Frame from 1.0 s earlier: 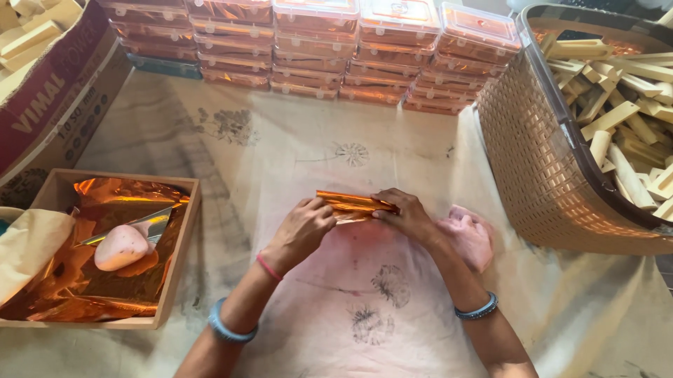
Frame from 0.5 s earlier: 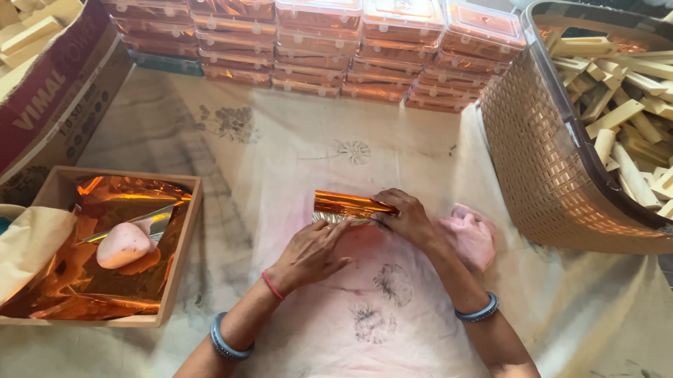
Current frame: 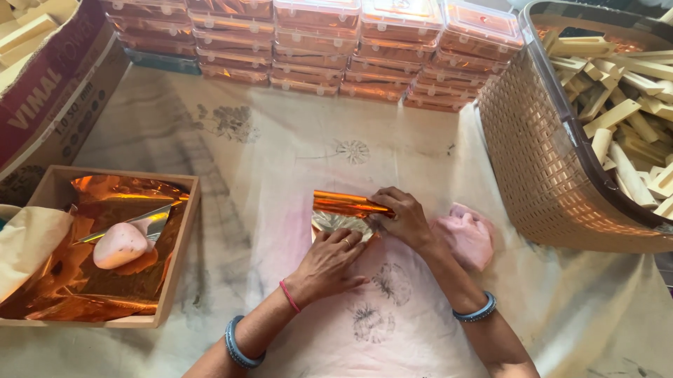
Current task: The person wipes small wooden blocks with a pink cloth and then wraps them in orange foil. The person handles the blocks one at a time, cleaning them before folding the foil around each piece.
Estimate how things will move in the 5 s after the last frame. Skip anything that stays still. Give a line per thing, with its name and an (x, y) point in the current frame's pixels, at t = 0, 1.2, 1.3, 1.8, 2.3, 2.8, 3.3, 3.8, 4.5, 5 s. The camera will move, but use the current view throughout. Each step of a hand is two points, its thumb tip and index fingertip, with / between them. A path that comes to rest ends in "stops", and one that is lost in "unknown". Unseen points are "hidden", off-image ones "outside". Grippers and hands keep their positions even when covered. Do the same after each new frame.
orange foil roll: (350, 209) (349, 209) (348, 209) (349, 209) (357, 216) (357, 216) (354, 223) (353, 233) (345, 227) (437, 167)
left hand: (365, 282)/(363, 243) (373, 281)/(368, 241) (374, 280)/(369, 240) (377, 294)/(375, 251) (342, 205)/(344, 195) (340, 224)/(340, 208) (331, 220)/(324, 210) (329, 239)/(326, 223) (332, 243)/(324, 183) (361, 269)/(359, 227)
right hand: (373, 216)/(373, 198) (374, 215)/(377, 204) (374, 212)/(377, 202) (373, 211)/(374, 195) (376, 221)/(377, 208) (373, 222)/(370, 205) (371, 234)/(370, 216) (372, 245)/(369, 228) (380, 241)/(369, 223) (451, 172)/(450, 165)

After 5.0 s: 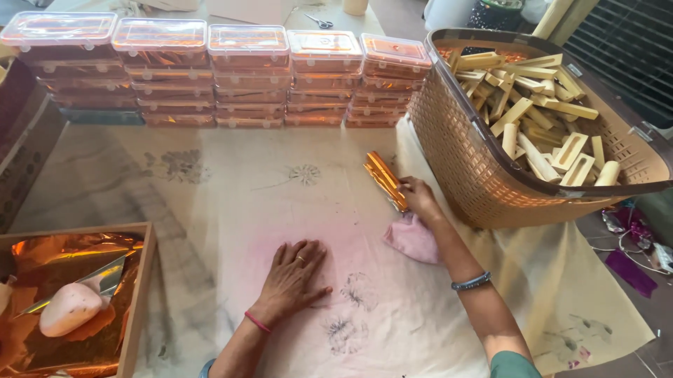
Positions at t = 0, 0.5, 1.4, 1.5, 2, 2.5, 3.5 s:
orange foil roll: (387, 182) (400, 177) (403, 171) (404, 171) (409, 174) stops
pink cloth: (412, 238) (412, 238) (412, 238) (412, 238) (412, 238) (413, 277) (410, 246)
left hand: (328, 289)/(321, 249) (335, 295)/(330, 254) (363, 327)/(364, 284) (363, 327)/(364, 284) (362, 327)/(365, 285) (374, 366)/(389, 327) (327, 232)/(329, 226)
right hand: (400, 184)/(398, 178) (410, 186)/(415, 183) (409, 186)/(417, 178) (409, 186)/(418, 178) (397, 214)/(399, 196) (414, 278)/(408, 267) (529, 119)/(537, 103)

